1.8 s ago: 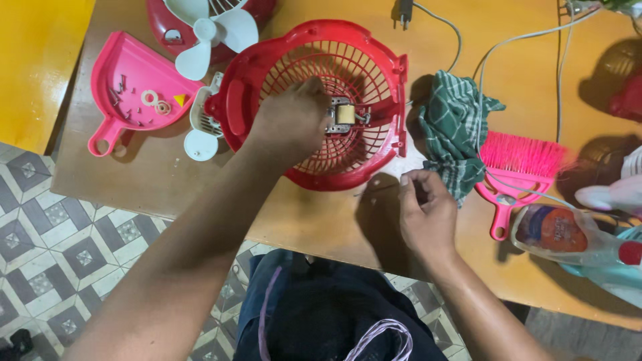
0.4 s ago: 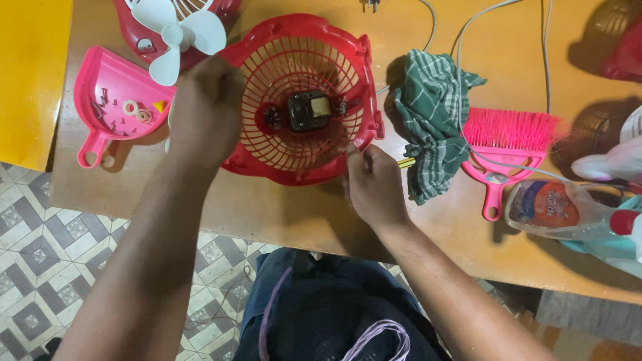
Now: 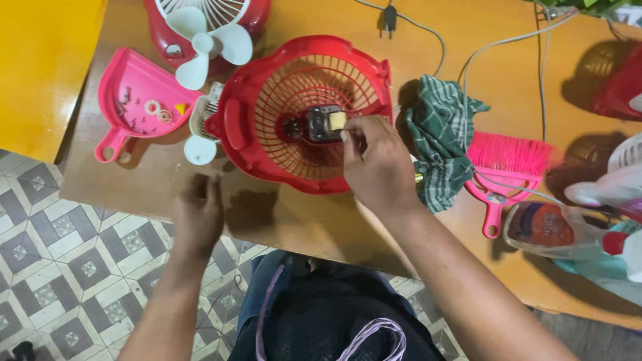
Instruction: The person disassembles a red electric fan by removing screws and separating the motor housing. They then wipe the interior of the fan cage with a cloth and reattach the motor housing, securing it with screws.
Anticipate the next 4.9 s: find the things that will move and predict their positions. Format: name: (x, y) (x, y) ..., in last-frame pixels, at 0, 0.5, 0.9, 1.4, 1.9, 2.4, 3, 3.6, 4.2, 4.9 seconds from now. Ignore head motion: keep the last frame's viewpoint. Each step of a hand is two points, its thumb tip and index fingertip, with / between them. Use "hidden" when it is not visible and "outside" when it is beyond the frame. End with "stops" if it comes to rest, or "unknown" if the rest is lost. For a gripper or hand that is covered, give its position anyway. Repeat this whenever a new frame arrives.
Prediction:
red fan cage with motor: (306, 114) (304, 120) (299, 118) (295, 118) (307, 116) (303, 112) (292, 117) (290, 119) (299, 115) (297, 118)
left hand: (216, 174)/(219, 183) (226, 179)/(217, 167) (224, 182)/(220, 171) (225, 182)/(221, 176) (223, 183)/(219, 179) (224, 183)/(222, 179) (233, 151)/(245, 164) (236, 153)/(247, 169) (239, 153)/(250, 169) (235, 155)/(244, 174)
right hand: (344, 135)/(350, 127) (311, 129)/(314, 120) (307, 126)/(302, 120) (317, 127)/(316, 118) (318, 119)/(321, 118) (309, 88)/(315, 85) (357, 79)/(360, 76) (396, 32)/(397, 27) (309, 126)/(315, 112) (312, 128)/(320, 120)

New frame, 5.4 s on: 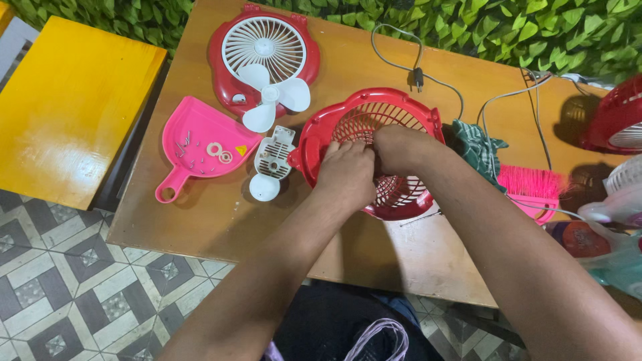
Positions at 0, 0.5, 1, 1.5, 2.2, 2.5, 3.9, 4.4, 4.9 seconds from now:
red fan cage with motor: (371, 154) (374, 152) (379, 152) (378, 150) (376, 140) (376, 141) (372, 145) stops
left hand: (372, 180)/(367, 160) (366, 168)/(365, 164) (375, 163)/(381, 138) (375, 160)/(381, 153) (375, 143)/(370, 141) (376, 134)/(373, 134) (397, 47)/(403, 51) (419, 65)/(420, 77) (304, 90)/(306, 114)
right hand: (384, 169)/(385, 160) (380, 167)/(385, 147) (413, 170)/(414, 160) (430, 183)/(440, 164) (385, 166)/(389, 147) (384, 168)/(382, 143) (379, 169)/(377, 141) (377, 172)/(376, 143) (376, 167)/(377, 143)

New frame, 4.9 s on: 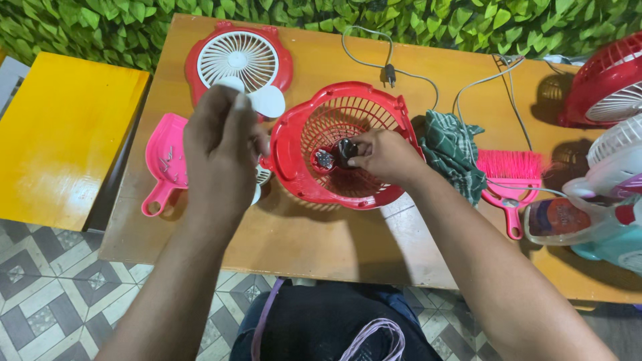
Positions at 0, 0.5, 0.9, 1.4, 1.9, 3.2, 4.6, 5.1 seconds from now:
left hand: (245, 94)/(251, 117) (218, 233)/(212, 219) (241, 232)/(231, 213) (304, 183)/(312, 197) (307, 188)/(315, 211) (190, 251)/(184, 226) (337, 160)/(338, 150) (348, 161)/(341, 145)
right hand: (352, 166)/(351, 143) (348, 143)/(352, 144) (377, 129)/(370, 140) (367, 127)/(369, 136) (360, 102)/(361, 124) (350, 155)/(357, 145) (356, 159)/(362, 145) (376, 136)/(378, 130)

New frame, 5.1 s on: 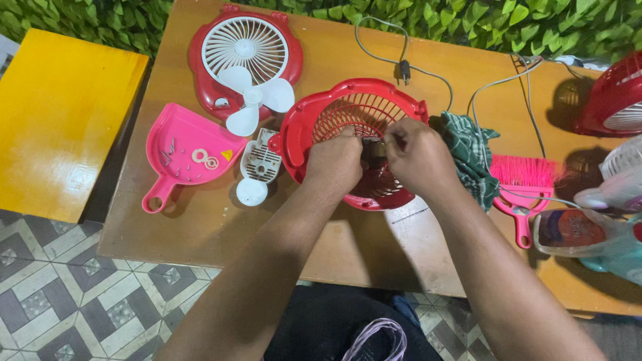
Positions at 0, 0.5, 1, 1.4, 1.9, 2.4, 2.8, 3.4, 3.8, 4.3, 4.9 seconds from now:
left hand: (357, 163)/(350, 146) (355, 154)/(362, 144) (364, 146)/(374, 138) (360, 148)/(361, 147) (363, 143)/(364, 142) (367, 144)/(367, 139) (363, 140)/(365, 140) (357, 147)/(353, 144) (359, 144)/(359, 141) (360, 168)/(361, 160) (352, 132)/(344, 137)
right hand: (389, 139)/(391, 133) (432, 183)/(440, 180) (416, 200)/(411, 191) (406, 203)/(393, 199) (412, 202)/(397, 199) (421, 162)/(424, 146) (420, 160)/(421, 145) (414, 161)/(414, 147) (414, 162)/(414, 148) (413, 162)/(411, 149) (412, 163)/(407, 150)

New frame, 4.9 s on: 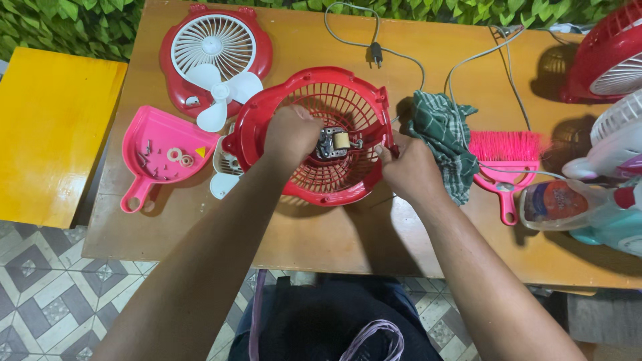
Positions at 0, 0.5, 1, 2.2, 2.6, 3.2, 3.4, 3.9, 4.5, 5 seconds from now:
left hand: (318, 122)/(311, 127) (334, 144)/(331, 136) (308, 114)/(303, 117) (318, 108)/(318, 109) (343, 145)/(341, 142) (355, 150)/(354, 152) (308, 160)/(308, 156) (354, 147)/(352, 146) (368, 107)/(367, 110) (303, 101)/(300, 98)

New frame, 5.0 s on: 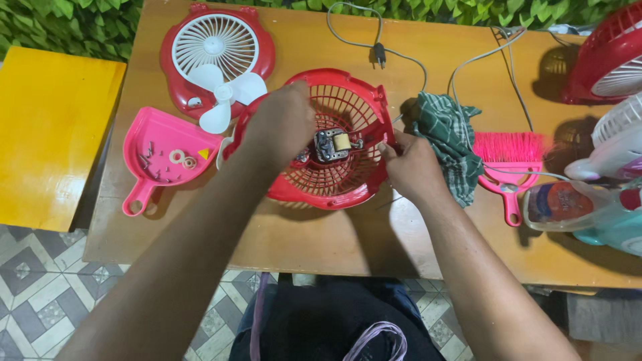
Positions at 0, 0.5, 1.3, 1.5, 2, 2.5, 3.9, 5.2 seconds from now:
left hand: (307, 103)/(303, 100) (323, 175)/(318, 170) (368, 96)/(370, 96) (318, 112)/(318, 97) (270, 169)/(236, 161) (267, 166)/(249, 168) (275, 169)/(253, 177) (272, 173)/(250, 181)
right hand: (379, 142)/(374, 135) (379, 144)/(374, 137) (334, 133)/(327, 130) (330, 148)/(330, 161) (351, 145)/(348, 145) (346, 131)/(355, 121) (320, 111)/(324, 120) (370, 149)/(371, 140)

